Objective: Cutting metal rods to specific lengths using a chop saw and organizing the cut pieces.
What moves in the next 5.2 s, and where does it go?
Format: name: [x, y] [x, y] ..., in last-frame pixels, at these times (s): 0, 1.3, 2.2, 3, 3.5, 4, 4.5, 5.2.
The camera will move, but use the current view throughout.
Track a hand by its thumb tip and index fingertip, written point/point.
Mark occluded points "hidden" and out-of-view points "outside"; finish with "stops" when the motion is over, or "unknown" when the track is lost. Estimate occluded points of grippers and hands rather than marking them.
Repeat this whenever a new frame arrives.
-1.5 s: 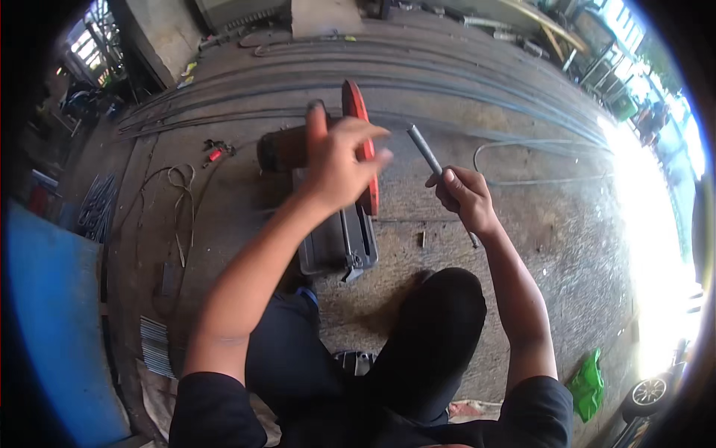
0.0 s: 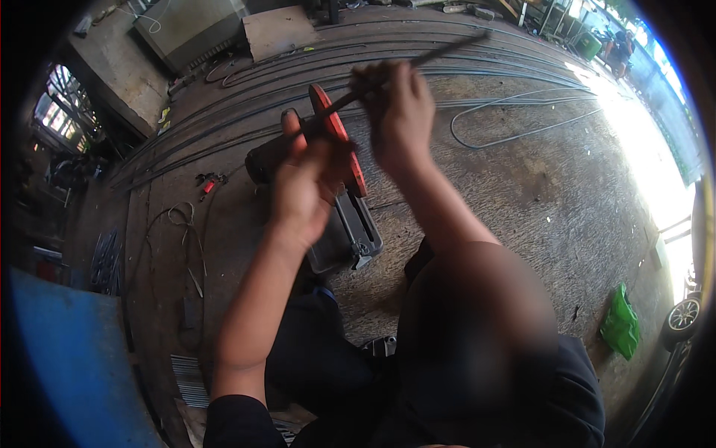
red chop saw: [319, 168] [335, 158] stops
cut steel rod: [383, 81] [377, 209] [377, 207] [385, 201] [380, 203] [385, 203] [382, 212] [379, 217]
left hand: [317, 143]/[325, 128] [284, 119]/[277, 124] stops
right hand: [403, 62]/[381, 68] [368, 201]/[365, 214] [368, 204]/[370, 209] [375, 197]/[373, 194] [371, 200]/[374, 206] [378, 197]/[375, 202] [373, 204]/[372, 217] [368, 210]/[370, 218]

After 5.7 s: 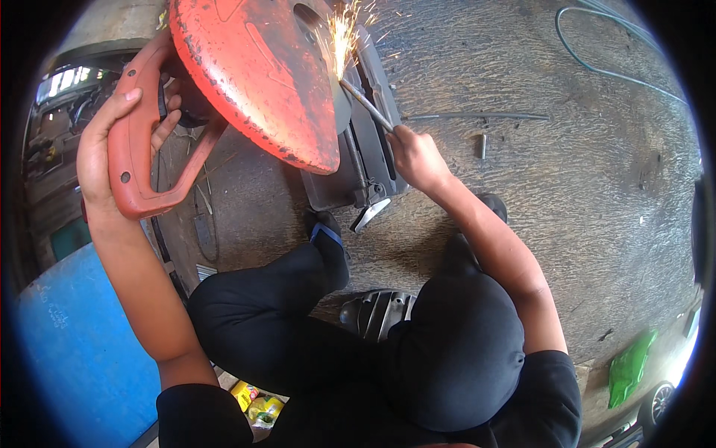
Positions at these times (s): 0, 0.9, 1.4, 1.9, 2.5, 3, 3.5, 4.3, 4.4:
right hand: [390, 138]/[399, 144] [405, 130]/[408, 137] [402, 135]/[406, 141] [401, 135]/[402, 131] [401, 130]/[401, 135] [394, 138]/[397, 139] [393, 140]/[395, 128] [388, 141]/[393, 148] [387, 142]/[393, 149]

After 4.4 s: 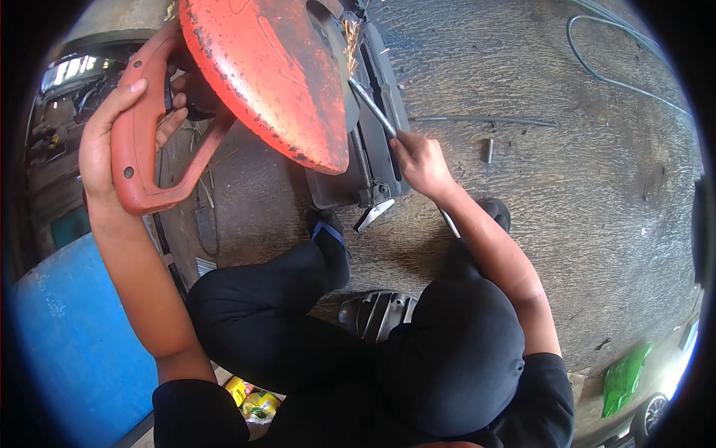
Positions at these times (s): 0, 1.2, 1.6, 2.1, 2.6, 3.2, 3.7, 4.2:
cut steel rod: [408, 155] [405, 156] [405, 154] [411, 149] [405, 157] [405, 155] [463, 106] [454, 69]
right hand: [394, 142]/[400, 149] [394, 139]/[382, 152] [391, 140]/[393, 148] [398, 140]/[399, 139] [394, 142]/[385, 152] [394, 144]/[397, 144] [442, 100]/[444, 101] [426, 73]/[431, 74]

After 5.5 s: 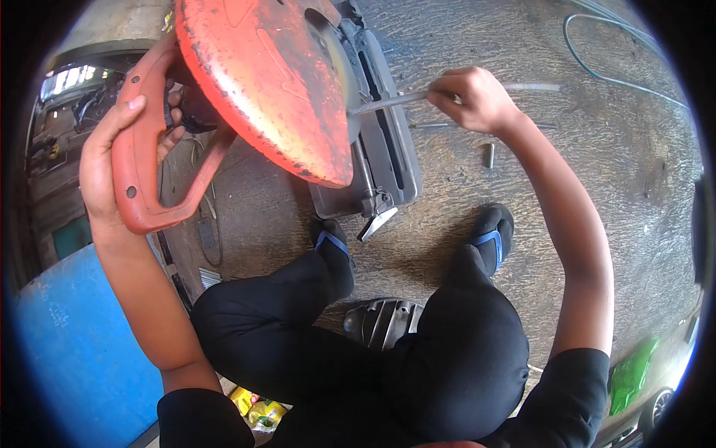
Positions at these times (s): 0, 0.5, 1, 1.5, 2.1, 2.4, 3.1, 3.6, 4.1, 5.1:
red chop saw: [275, 105] [280, 108] [281, 111] [282, 111] [279, 110] [280, 111] [277, 113] [276, 110] [295, 102] [117, 274]
cut steel rod: [456, 92] [461, 116] [448, 127] [447, 119] [458, 104] [468, 89] [459, 77] [459, 67] [505, 113] [120, 355]
left hand: [140, 96]/[169, 78] [143, 95]/[172, 80] [144, 93]/[171, 81] [142, 95]/[172, 78] [141, 93]/[170, 77] [140, 93]/[169, 83] [139, 93]/[169, 79] [141, 93]/[168, 79] [162, 75]/[189, 63] [103, 379]/[89, 360]
right hand: [436, 96]/[439, 95] [459, 108]/[453, 130] [438, 112]/[437, 134] [424, 112]/[429, 128] [426, 105]/[429, 102] [435, 91]/[436, 86] [427, 81]/[426, 74] [427, 75]/[427, 70] [485, 106]/[489, 102] [83, 339]/[103, 290]

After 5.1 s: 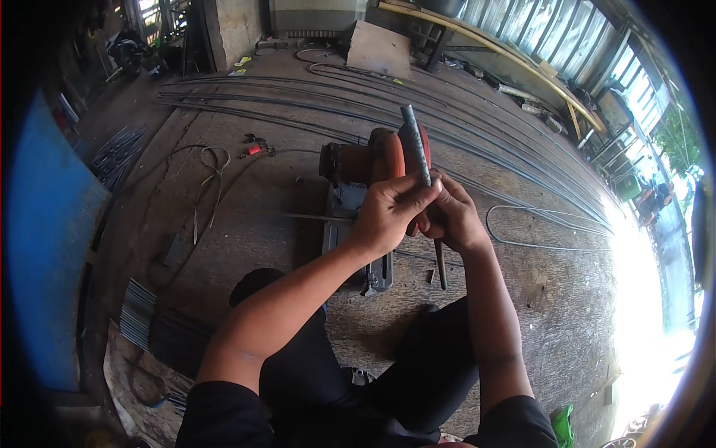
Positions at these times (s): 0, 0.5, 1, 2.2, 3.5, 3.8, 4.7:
cut steel rod: [428, 196] [433, 203] [432, 205] [309, 161] [202, 332] [202, 331] [208, 326]
left hand: [433, 190]/[443, 182] [440, 204]/[446, 190] [439, 212]/[447, 201] [307, 154]/[300, 146] [204, 331]/[195, 331] [199, 333]/[194, 330] [227, 336]/[217, 329]
right hand: [438, 177]/[415, 178] [443, 188]/[421, 193] [443, 195]/[424, 200] [366, 194]/[362, 184] [213, 332]/[213, 330] [213, 333]/[213, 331] [242, 332]/[237, 327]

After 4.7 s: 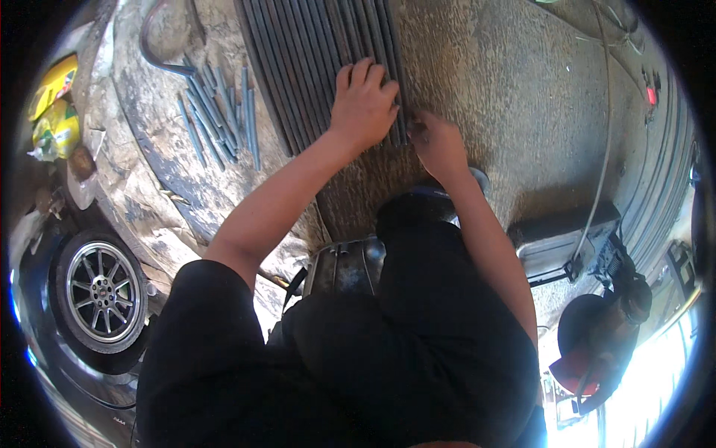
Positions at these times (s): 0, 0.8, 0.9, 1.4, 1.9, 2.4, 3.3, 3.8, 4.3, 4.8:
cut steel rod: [399, 62] [399, 62] [399, 62] [399, 62] [399, 62] [409, 57] [468, 157] [461, 175] [467, 140] [490, 132]
left hand: [394, 108]/[397, 85] [390, 91]/[392, 65] [389, 89]/[391, 62] [387, 88]/[389, 59] [391, 86]/[386, 57] [410, 96]/[409, 67] [391, 65]/[393, 54] [395, 70]/[395, 55] [382, 55]/[381, 41] [510, 128]/[516, 119]
right hand: [416, 133]/[417, 115] [537, 139]/[537, 128] [479, 149]/[475, 136] [402, 168]/[398, 158] [410, 134]/[414, 125] [418, 118]/[425, 113] [509, 187]/[521, 199] [501, 196]/[515, 203] [503, 180]/[512, 191] [487, 152]/[489, 138]

